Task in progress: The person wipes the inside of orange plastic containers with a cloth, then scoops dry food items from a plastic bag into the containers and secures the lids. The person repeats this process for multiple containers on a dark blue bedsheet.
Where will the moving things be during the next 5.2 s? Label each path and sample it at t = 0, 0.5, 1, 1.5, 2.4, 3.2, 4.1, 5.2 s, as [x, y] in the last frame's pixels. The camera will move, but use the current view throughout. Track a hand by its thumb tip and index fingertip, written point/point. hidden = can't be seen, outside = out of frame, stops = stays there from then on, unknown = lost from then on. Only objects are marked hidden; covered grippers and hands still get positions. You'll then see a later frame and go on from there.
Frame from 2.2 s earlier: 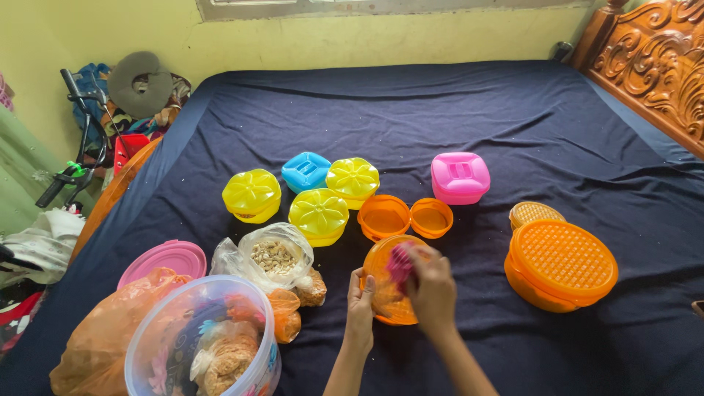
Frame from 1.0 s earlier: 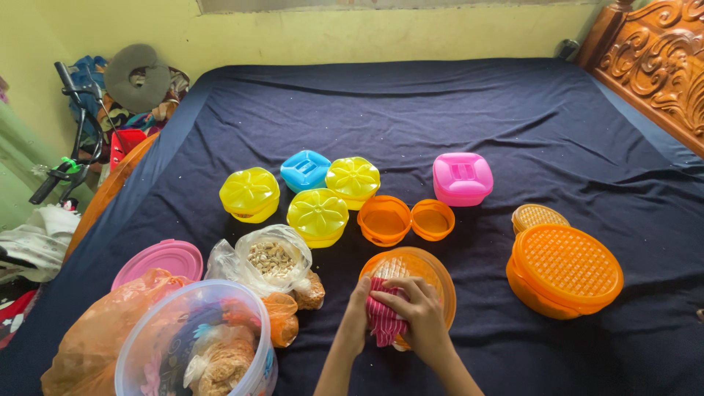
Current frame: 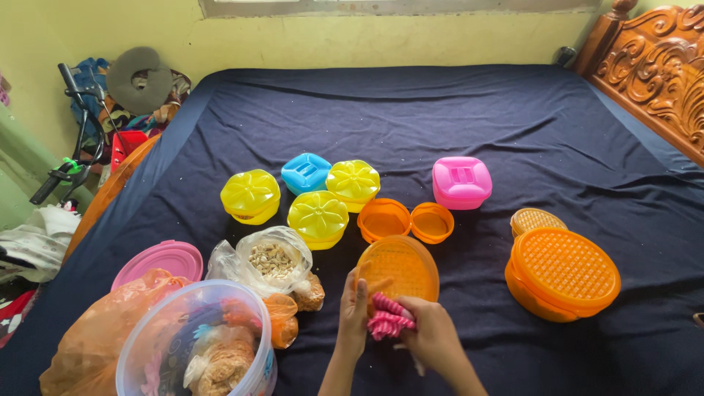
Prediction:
pink striped cloth: [389, 319] [457, 311] [589, 369] stops
medium orange textured lid: [397, 276] [378, 278] [384, 271] [396, 292] [387, 293] [389, 293] [380, 306] [394, 299]
medium orange container with dry food: [398, 295] [398, 295] [398, 295] [398, 295] [384, 286] [387, 291] [378, 300] [395, 304]
left hand: [361, 282]/[371, 267] [355, 283]/[347, 263] [371, 295]/[382, 269] [393, 329]/[404, 300] [364, 290]/[359, 293] [366, 298]/[355, 298] [375, 281]/[362, 274] [379, 314]/[357, 301]
right hand: [394, 325]/[392, 307] [449, 311]/[451, 294] [525, 336]/[554, 321] [426, 298]/[428, 282] [379, 291]/[384, 262] [398, 282]/[415, 260] [393, 279]/[399, 275] [405, 315]/[426, 303]

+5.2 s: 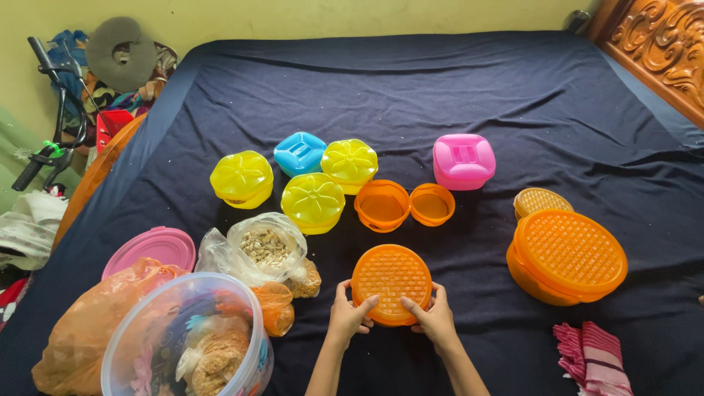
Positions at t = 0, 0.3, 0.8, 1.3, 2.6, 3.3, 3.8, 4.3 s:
pink striped cloth: [591, 356] [591, 356] [591, 356] [591, 356] [591, 356] [591, 356] [569, 348] [378, 302]
medium orange textured lid: [392, 282] [390, 282] [399, 277] [414, 269] [586, 270] [574, 270] stops
medium orange container with dry food: [392, 291] [390, 291] [398, 288] [413, 280] [577, 281] [568, 283] stops
large orange lidded container: [567, 257] [567, 257] [567, 257] [613, 232] [634, 236] stops
small empty orange container: [382, 205] [382, 205] [382, 205] [382, 205] [382, 205] [385, 236] [383, 287] [388, 295]
left hand: [377, 297]/[355, 282] [376, 296]/[354, 281] [385, 294]/[364, 282] [399, 286]/[378, 276] [395, 258]/[382, 245] [370, 246]/[364, 256] [360, 290]/[353, 280] [368, 304]/[359, 282]
right hand: [403, 297]/[425, 284] [402, 297]/[422, 285] [508, 272]/[486, 278] [560, 230]/[549, 238] [583, 301]/[603, 316] [539, 346]/[608, 333] [560, 337]/[573, 334] [387, 303]/[379, 281]

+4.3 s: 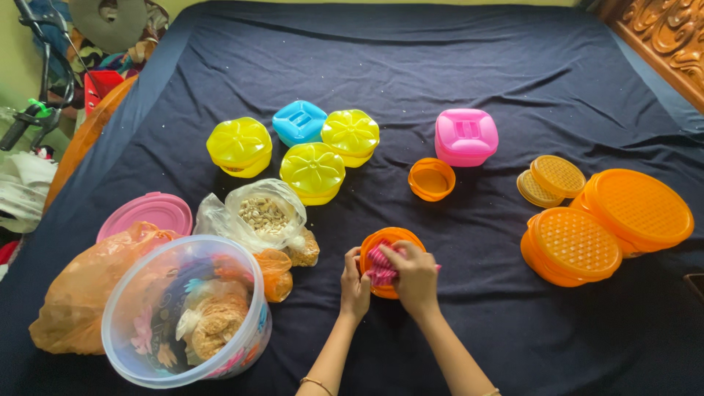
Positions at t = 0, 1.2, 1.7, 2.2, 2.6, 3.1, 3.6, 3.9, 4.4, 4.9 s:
pink striped cloth: [384, 265] [390, 258] [387, 276] [374, 260] [381, 260] [392, 266] [375, 276] [380, 279] [390, 258] [402, 277]
small empty orange container: [393, 261] [392, 265] [391, 266] [390, 267] [391, 264] [389, 269] [390, 270] [394, 269] [409, 256] [412, 259]
left hand: [371, 270]/[361, 250] [369, 266]/[368, 252] [365, 263]/[364, 248] [365, 265]/[364, 249] [365, 264]/[365, 248] [365, 265]/[362, 247] [365, 264]/[364, 249] [363, 250]/[362, 242] [380, 265]/[377, 247] [383, 267]/[371, 246]
right hand: [390, 270]/[383, 248] [405, 269]/[405, 264] [381, 276]/[387, 278] [379, 270]/[384, 242] [376, 271]/[400, 254] [390, 258]/[398, 250] [377, 289]/[373, 283] [380, 291]/[376, 274] [386, 264]/[384, 260] [404, 278]/[400, 266]

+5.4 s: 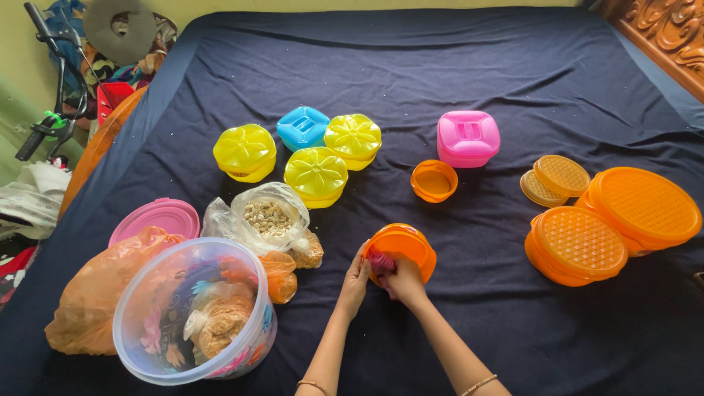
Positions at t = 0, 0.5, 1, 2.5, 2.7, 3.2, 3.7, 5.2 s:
pink striped cloth: [381, 263] [391, 269] [391, 261] [391, 273] [412, 244] [379, 247] [380, 239] [411, 228]
left hand: [370, 260]/[371, 241] [374, 260]/[365, 240] [378, 260]/[376, 243] [376, 261]/[368, 238] [379, 263]/[367, 241] [378, 262]/[374, 247] [379, 259]/[378, 248] [389, 278]/[372, 250]
right hand: [379, 267]/[377, 264] [397, 272]/[393, 265] [392, 271]/[388, 266] [399, 268]/[397, 267] [424, 249]/[411, 238] [386, 257]/[379, 242] [391, 242]/[387, 231] [412, 233]/[414, 219]

